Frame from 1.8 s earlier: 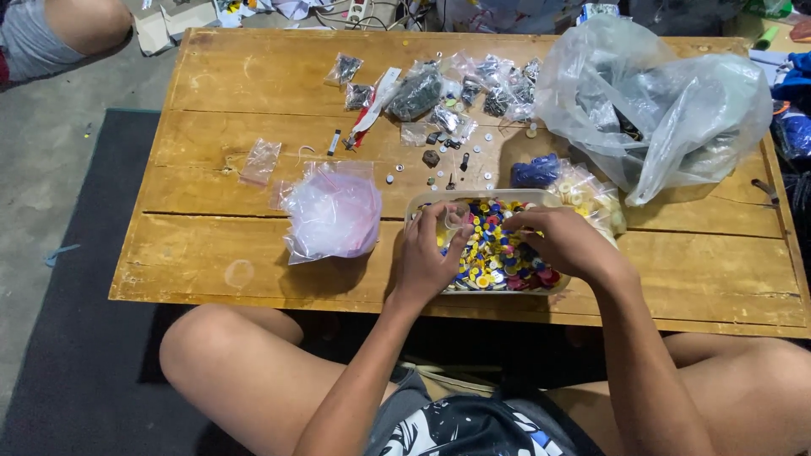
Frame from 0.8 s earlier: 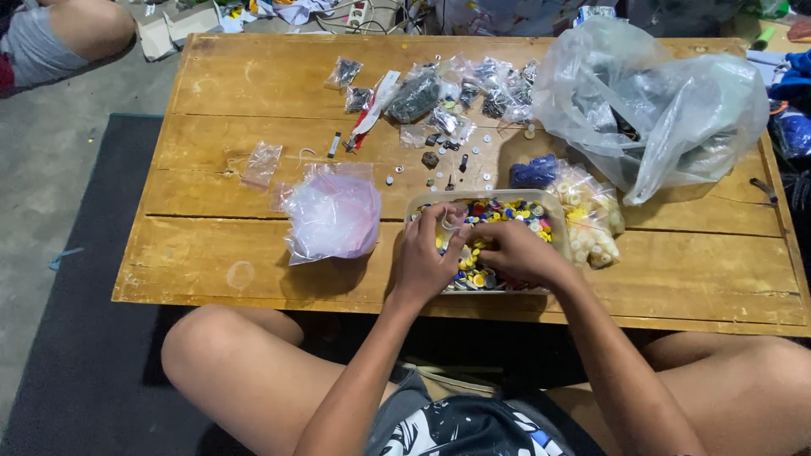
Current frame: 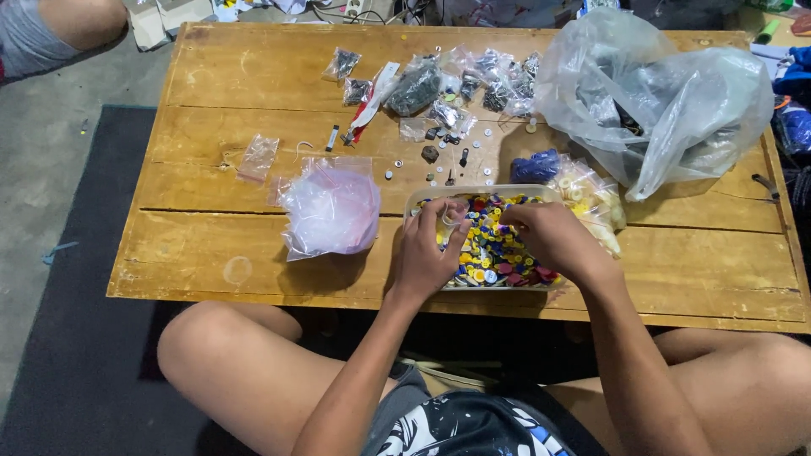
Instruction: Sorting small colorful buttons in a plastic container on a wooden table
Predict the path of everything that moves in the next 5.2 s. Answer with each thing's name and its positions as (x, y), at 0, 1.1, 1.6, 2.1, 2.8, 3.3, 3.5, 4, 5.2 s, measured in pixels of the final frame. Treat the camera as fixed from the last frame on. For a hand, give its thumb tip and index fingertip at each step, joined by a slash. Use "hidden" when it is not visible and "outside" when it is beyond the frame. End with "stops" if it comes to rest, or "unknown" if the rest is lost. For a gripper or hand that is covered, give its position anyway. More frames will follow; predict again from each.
small clear zip bag with yellow buttons: (449, 223) (448, 223) (450, 223) (452, 223) (454, 225) (454, 226) (454, 226) (465, 229) (463, 230)
left hand: (471, 224)/(457, 204) (471, 224)/(455, 208) (471, 224)/(455, 208) (473, 226)/(458, 211) (476, 229)/(460, 211) (474, 229)/(460, 209) (474, 230)/(461, 211) (477, 243)/(466, 214) (476, 239)/(465, 215)
right hand: (521, 229)/(499, 222) (499, 233)/(492, 214) (496, 227)/(492, 210) (491, 226)/(484, 215) (489, 228)/(484, 225) (486, 224)/(478, 210) (489, 220)/(482, 213) (490, 218)/(479, 207) (487, 255)/(472, 237)

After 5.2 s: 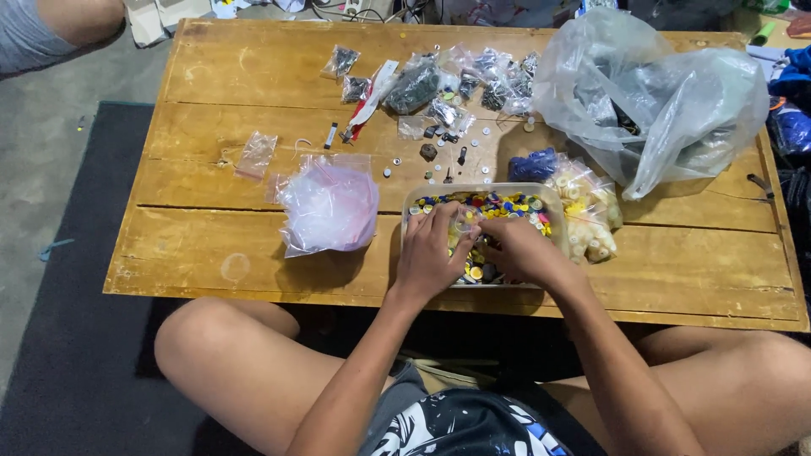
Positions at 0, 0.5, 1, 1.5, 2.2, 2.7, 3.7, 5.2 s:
right hand: (485, 252)/(470, 234) (499, 212)/(487, 198) (496, 230)/(481, 213) (511, 210)/(495, 193) (496, 229)/(485, 198) (495, 227)/(488, 200) (497, 250)/(498, 218) (519, 221)/(504, 213)

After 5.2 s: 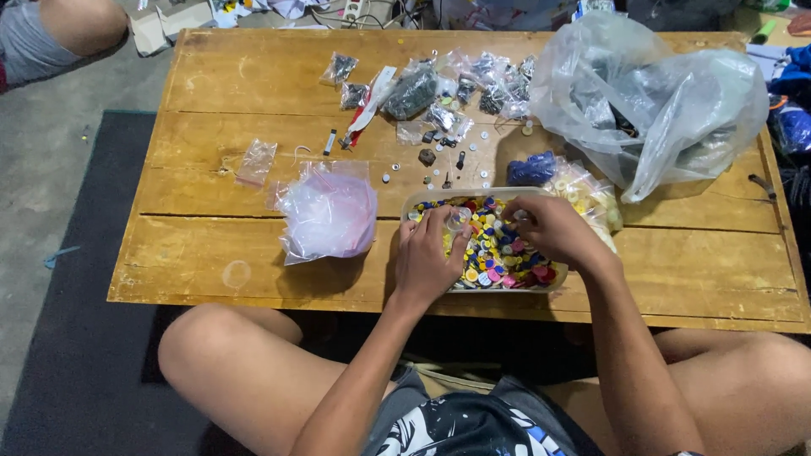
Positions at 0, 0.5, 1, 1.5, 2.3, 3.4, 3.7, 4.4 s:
small clear zip bag with yellow buttons: (455, 224) (457, 225) (455, 227) (457, 225) (454, 227) (459, 242) (462, 244) (463, 255)
left hand: (470, 231)/(457, 214) (469, 230)/(458, 216) (469, 232)/(458, 215) (469, 231)/(459, 215) (468, 232)/(459, 217) (474, 250)/(474, 231) (469, 244)/(474, 234) (473, 253)/(476, 237)
right hand: (518, 225)/(503, 217) (525, 215)/(512, 206) (503, 219)/(491, 206) (506, 213)/(497, 210) (495, 228)/(485, 217) (485, 236)/(475, 218) (479, 243)/(471, 224) (471, 238)/(469, 227)

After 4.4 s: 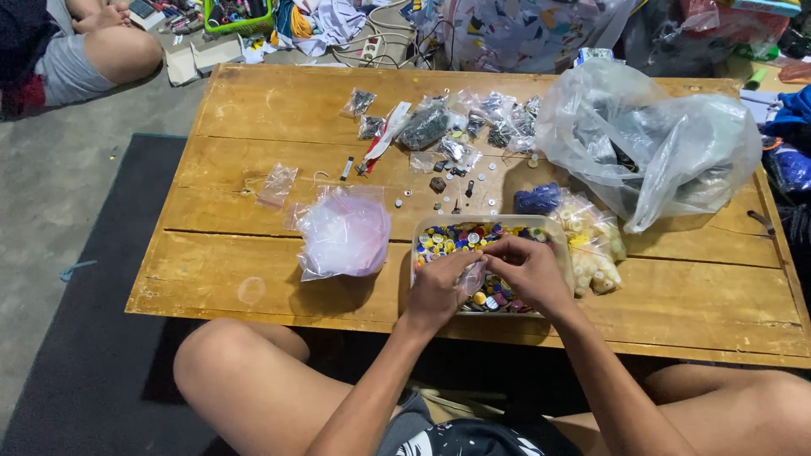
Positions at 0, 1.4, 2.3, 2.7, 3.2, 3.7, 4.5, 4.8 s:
small clear zip bag with yellow buttons: (471, 276) (472, 278) (474, 278) (471, 281) (473, 279) (454, 263) (456, 269) (461, 267)
left hand: (480, 275)/(484, 259) (479, 270)/(481, 264) (481, 265)/(478, 262) (476, 263)/(473, 264) (479, 271)/(478, 268) (470, 254)/(473, 251) (481, 258)/(478, 260) (494, 270)/(479, 259)
right hand: (479, 260)/(477, 250) (481, 263)/(474, 252) (475, 265)/(469, 253) (476, 264)/(470, 255) (488, 263)/(479, 257) (500, 249)/(492, 237) (485, 254)/(474, 243) (516, 223)/(507, 213)

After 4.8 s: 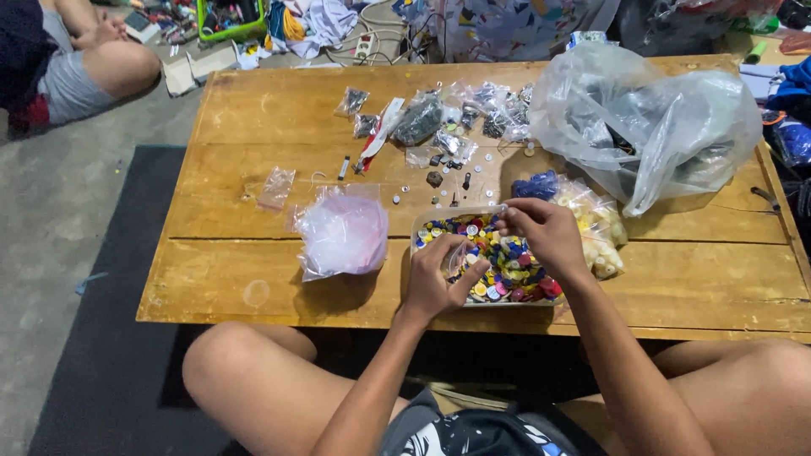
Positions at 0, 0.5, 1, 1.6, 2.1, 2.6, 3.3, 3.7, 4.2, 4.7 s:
small clear zip bag with yellow buttons: (456, 260) (450, 237) (447, 237) (447, 240) (450, 241) (451, 240) (451, 242) (450, 241) (448, 240) (451, 234)
left hand: (489, 261)/(474, 251) (461, 243)/(453, 207) (467, 241)/(451, 211) (467, 238)/(457, 218) (469, 240)/(461, 222) (470, 239)/(462, 222) (470, 239)/(462, 224) (469, 237)/(462, 222) (467, 236)/(460, 218) (464, 236)/(459, 216)
right hand: (510, 213)/(501, 204) (499, 248)/(483, 235) (495, 251)/(482, 234) (493, 267)/(490, 262) (503, 237)/(507, 225) (505, 244)/(495, 236) (487, 267)/(490, 261) (506, 215)/(503, 212) (481, 263)/(472, 254) (487, 259)/(475, 251)

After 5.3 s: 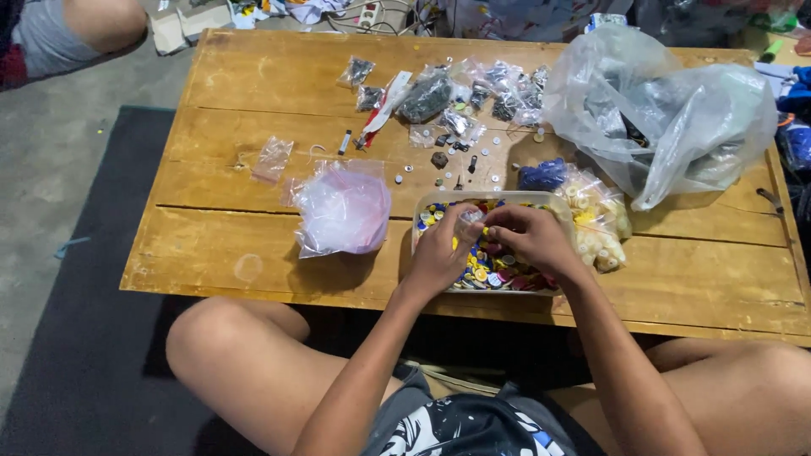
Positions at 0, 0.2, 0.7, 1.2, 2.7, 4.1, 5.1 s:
small clear zip bag with yellow buttons: (468, 227) (474, 227) (479, 235) (452, 220) (452, 220) (458, 220) (459, 221)
left hand: (482, 225)/(477, 209) (485, 229)/(480, 216) (493, 242)/(487, 219) (444, 200)/(458, 191) (471, 213)/(463, 194) (473, 215)/(465, 193) (477, 215)/(466, 194)
right hand: (488, 235)/(479, 221) (502, 217)/(498, 202) (493, 231)/(484, 218) (481, 265)/(467, 235) (511, 231)/(501, 221) (514, 234)/(500, 219) (503, 252)/(499, 243)

